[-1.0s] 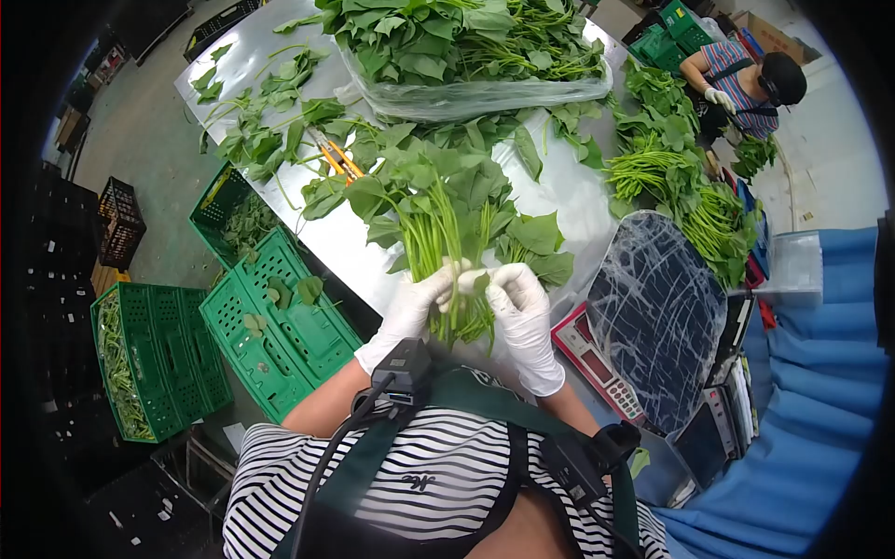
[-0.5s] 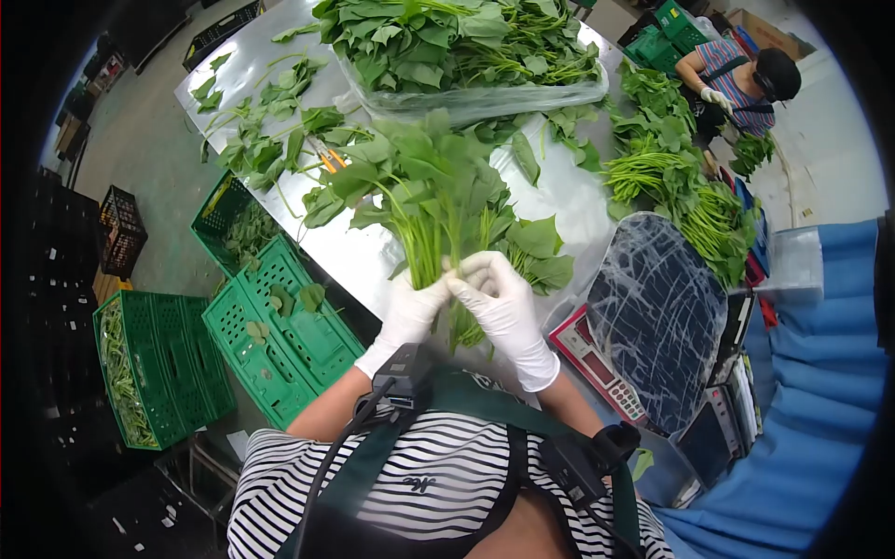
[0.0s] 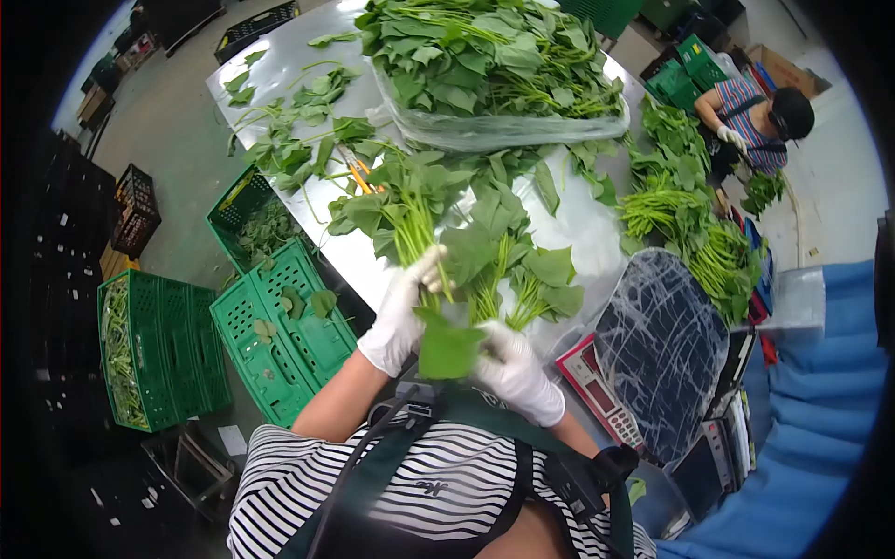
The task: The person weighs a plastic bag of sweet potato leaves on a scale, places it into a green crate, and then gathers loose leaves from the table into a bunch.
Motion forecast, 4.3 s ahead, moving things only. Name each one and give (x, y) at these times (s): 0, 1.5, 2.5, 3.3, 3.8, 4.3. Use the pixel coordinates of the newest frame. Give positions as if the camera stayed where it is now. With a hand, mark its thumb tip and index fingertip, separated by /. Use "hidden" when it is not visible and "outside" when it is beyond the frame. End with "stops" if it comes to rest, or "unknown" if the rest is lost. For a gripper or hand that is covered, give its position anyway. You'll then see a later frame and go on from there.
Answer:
large bunch of sweet potato leaves: (410, 217) (417, 224) (402, 217) (457, 236) (469, 241) (477, 247)
small bunch of sweet potato leaves: (540, 288) (540, 288) (543, 224) hidden hidden hidden
single sweet potato leaf: (447, 345) (386, 51) hidden hidden hidden hidden
left hand: (431, 246)/(443, 251) (428, 278)/(438, 293) (426, 273)/(435, 290) (485, 303)/(483, 298) (496, 318)/(496, 309) (491, 319)/(489, 313)
right hand: (461, 361)/(461, 347) (458, 139)/(506, 85) (554, 303)/(551, 299) (495, 307)/(502, 296) (501, 304)/(508, 286) (499, 306)/(512, 288)

